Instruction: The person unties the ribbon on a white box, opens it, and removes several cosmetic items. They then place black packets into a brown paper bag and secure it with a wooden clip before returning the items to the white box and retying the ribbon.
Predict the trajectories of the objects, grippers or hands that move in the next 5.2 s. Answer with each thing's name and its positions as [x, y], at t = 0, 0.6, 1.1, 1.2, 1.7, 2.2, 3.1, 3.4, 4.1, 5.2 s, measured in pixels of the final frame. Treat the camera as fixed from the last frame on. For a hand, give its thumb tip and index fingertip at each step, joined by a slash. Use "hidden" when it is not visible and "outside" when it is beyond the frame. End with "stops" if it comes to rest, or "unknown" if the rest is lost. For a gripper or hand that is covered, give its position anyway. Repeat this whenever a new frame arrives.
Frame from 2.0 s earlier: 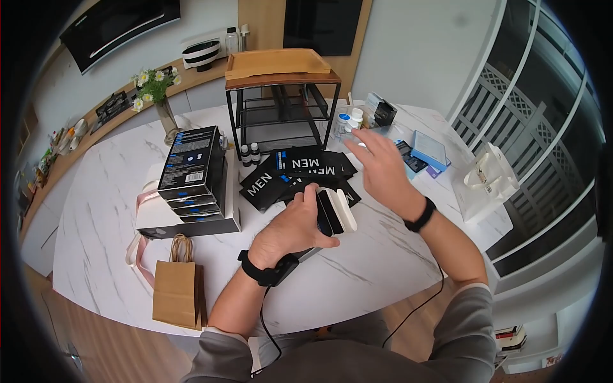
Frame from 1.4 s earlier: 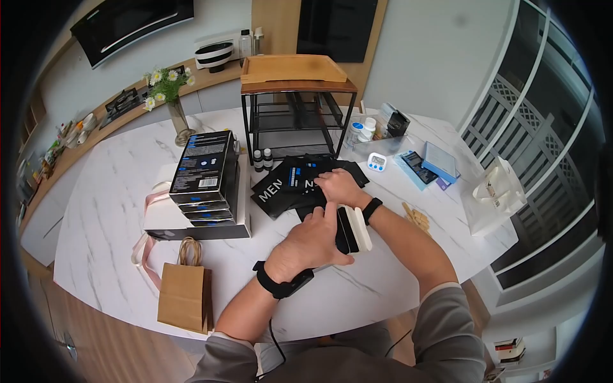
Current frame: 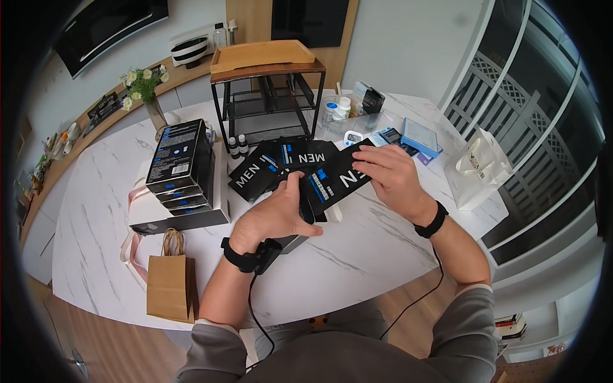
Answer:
black MEN carton: [299, 218] [302, 222] [316, 224] [315, 224] [305, 212] [302, 215] [313, 218] [318, 221] [310, 211] [329, 230]
black MEN sachet: [340, 176] [326, 200] hidden hidden hidden hidden hidden hidden hidden hidden
black MEN sachet: [309, 156] [309, 156] [304, 156] [305, 156] [344, 148] [341, 174] hidden hidden hidden hidden
black MEN sachet: hidden hidden hidden hidden [302, 151] [302, 151] [302, 151] [299, 152] [354, 156] hidden
left hand: [319, 235]/[298, 176] [324, 239]/[302, 180] [329, 251]/[314, 188] [329, 251]/[314, 189] [322, 232]/[301, 175] [321, 233]/[300, 175] [324, 242]/[310, 182] [324, 245]/[315, 186] [325, 234]/[305, 177] [329, 257]/[327, 198]
right hand: [369, 172]/[360, 166] [353, 195]/[338, 183] [314, 171]/[306, 148] [315, 173]/[304, 154] [368, 143]/[358, 137] [364, 168]/[357, 161] [337, 164]/[329, 139] [317, 169]/[304, 151] [379, 157]/[370, 151] [315, 172]/[304, 154]

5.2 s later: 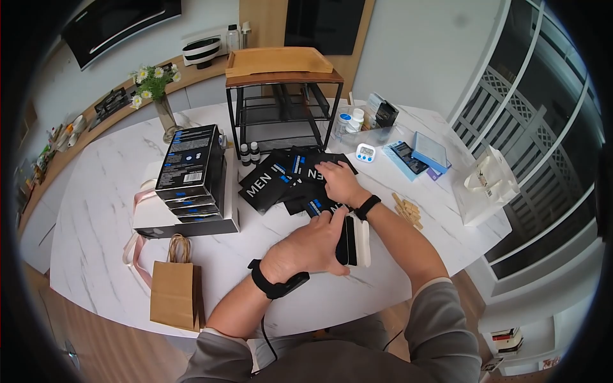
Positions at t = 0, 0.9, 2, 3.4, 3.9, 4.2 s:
black MEN carton: [343, 246] [312, 225] [319, 221] [322, 225] [319, 221] [314, 216]
black MEN sachet: [319, 169] [355, 199] hidden hidden hidden hidden
left hand: [342, 273]/[342, 214] [328, 247]/[312, 189] [337, 248]/[316, 183] [341, 245]/[322, 188] [334, 241]/[323, 179] [333, 236]/[315, 181]
right hand: [327, 184]/[317, 165] [387, 191]/[373, 178] [325, 185]/[325, 174] [331, 199]/[325, 185] [324, 198]/[325, 177] [322, 206]/[322, 177]

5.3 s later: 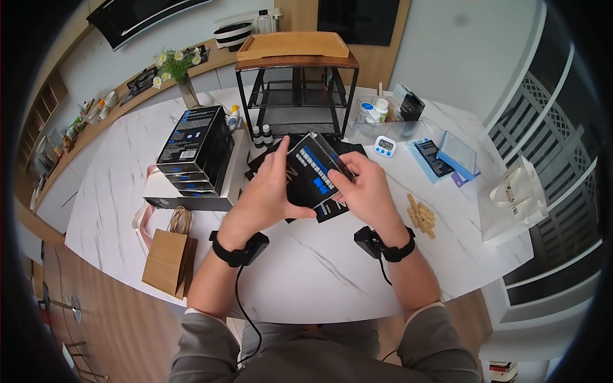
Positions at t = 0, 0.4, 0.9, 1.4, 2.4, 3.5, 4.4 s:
black MEN carton: [312, 172] [306, 183] [306, 210] [301, 204] [292, 205] stops
brown paper bag: [168, 261] [168, 261] [168, 261] [168, 261] [180, 215] [309, 136] [311, 155]
left hand: [312, 215]/[286, 139] [289, 214]/[291, 157] [285, 230]/[307, 186] [277, 236]/[288, 195] [207, 258]/[139, 193] [303, 155]/[274, 113] [281, 140]/[281, 141]
right hand: [331, 172]/[333, 166] [362, 188]/[357, 187] [344, 201]/[334, 197] [332, 196]/[332, 187] [292, 227]/[290, 191] [338, 170]/[344, 164] [377, 161]/[361, 151]

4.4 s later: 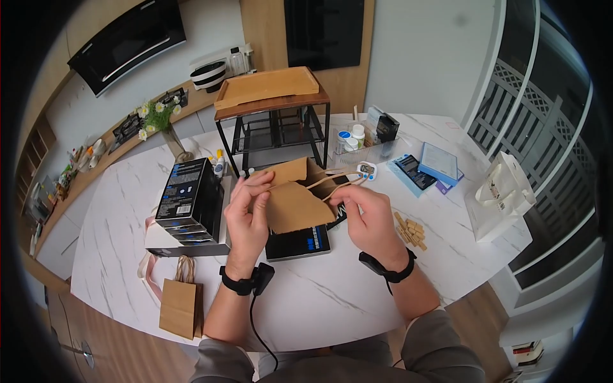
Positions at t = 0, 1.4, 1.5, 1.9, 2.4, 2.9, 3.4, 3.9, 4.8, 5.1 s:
black MEN carton: [298, 241] [298, 241] [298, 241] [298, 241] [298, 241] [298, 241] [298, 241] [289, 251] [394, 254] [375, 260]
brown paper bag: [295, 199] [314, 236] [318, 237] [295, 212] [292, 190] [317, 286] [309, 295] [307, 299] [312, 275] [304, 277]
left hand: [266, 189]/[266, 190] [259, 209]/[289, 187] [266, 211]/[293, 187] [238, 189]/[268, 183] [240, 180]/[262, 173] [304, 295]/[309, 280] [288, 308]/[291, 295] [275, 311]/[278, 292] [284, 288]/[282, 282] [282, 284]/[280, 280]
right hand: [355, 196]/[339, 190] [317, 260]/[308, 234] [323, 256]/[316, 229] [334, 214]/[323, 206] [339, 220]/[336, 213] [347, 290]/[346, 287] [326, 238]/[331, 208] [318, 253]/[328, 223] [428, 254]/[433, 231] [415, 258]/[417, 231]

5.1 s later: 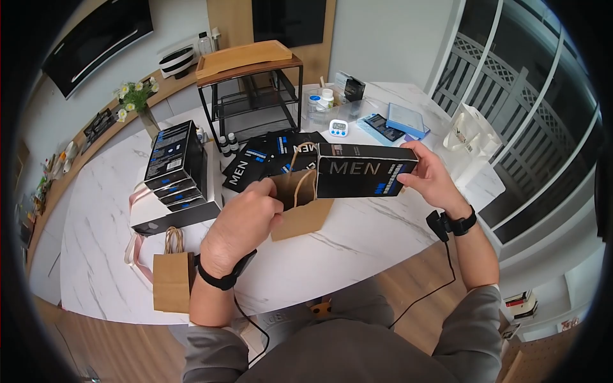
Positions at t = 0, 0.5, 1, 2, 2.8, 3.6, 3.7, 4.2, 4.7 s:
black MEN carton: [365, 171] [356, 173] [329, 189] [312, 193] stops
brown paper bag: [300, 209] [303, 205] [319, 209] [313, 210] stops
wooden clip: hidden hidden hidden hidden [349, 166] [330, 172] stops
left hand: [279, 219]/[276, 215] [278, 211]/[279, 209] [299, 213]/[298, 206] [310, 180]/[308, 150] [306, 175]/[308, 167] stops
right hand: [398, 178]/[395, 154] [393, 175]/[391, 149] [340, 193]/[322, 169] [401, 189]/[403, 188] [355, 173]/[355, 170] [341, 174]/[343, 175] [338, 175]/[341, 177] [335, 179]/[337, 179] [335, 180]/[333, 176]

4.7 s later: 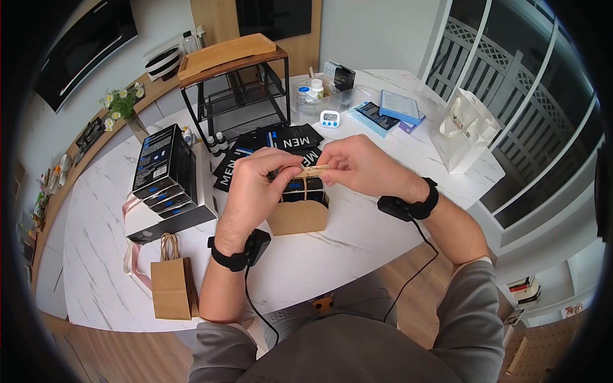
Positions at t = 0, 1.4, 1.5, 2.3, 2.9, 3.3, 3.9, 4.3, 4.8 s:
black MEN carton: [304, 191] [368, 106] [368, 103] stops
brown paper bag: [299, 211] [359, 125] [362, 121] [365, 122] stops
wooden clip: [314, 171] [390, 87] stops
black MEN carton: [156, 159] [156, 159] [156, 159] [156, 159] [156, 159] [156, 159] [292, 138] [310, 161] [302, 175]
left hand: [296, 172]/[296, 162] [302, 234]/[303, 192] [305, 238]/[309, 202] [301, 230]/[310, 204] [302, 227]/[308, 207] [184, 158]/[162, 147] [284, 194]/[256, 125] [315, 181]/[307, 141] [301, 169]/[282, 145]
right hand: [325, 176]/[323, 172] [377, 120]/[368, 102] [378, 115]/[369, 99] [377, 113]/[373, 96] [337, 156]/[341, 156] [315, 169]/[321, 171] [314, 190]/[313, 174] [309, 192]/[318, 178] [304, 213]/[317, 192]

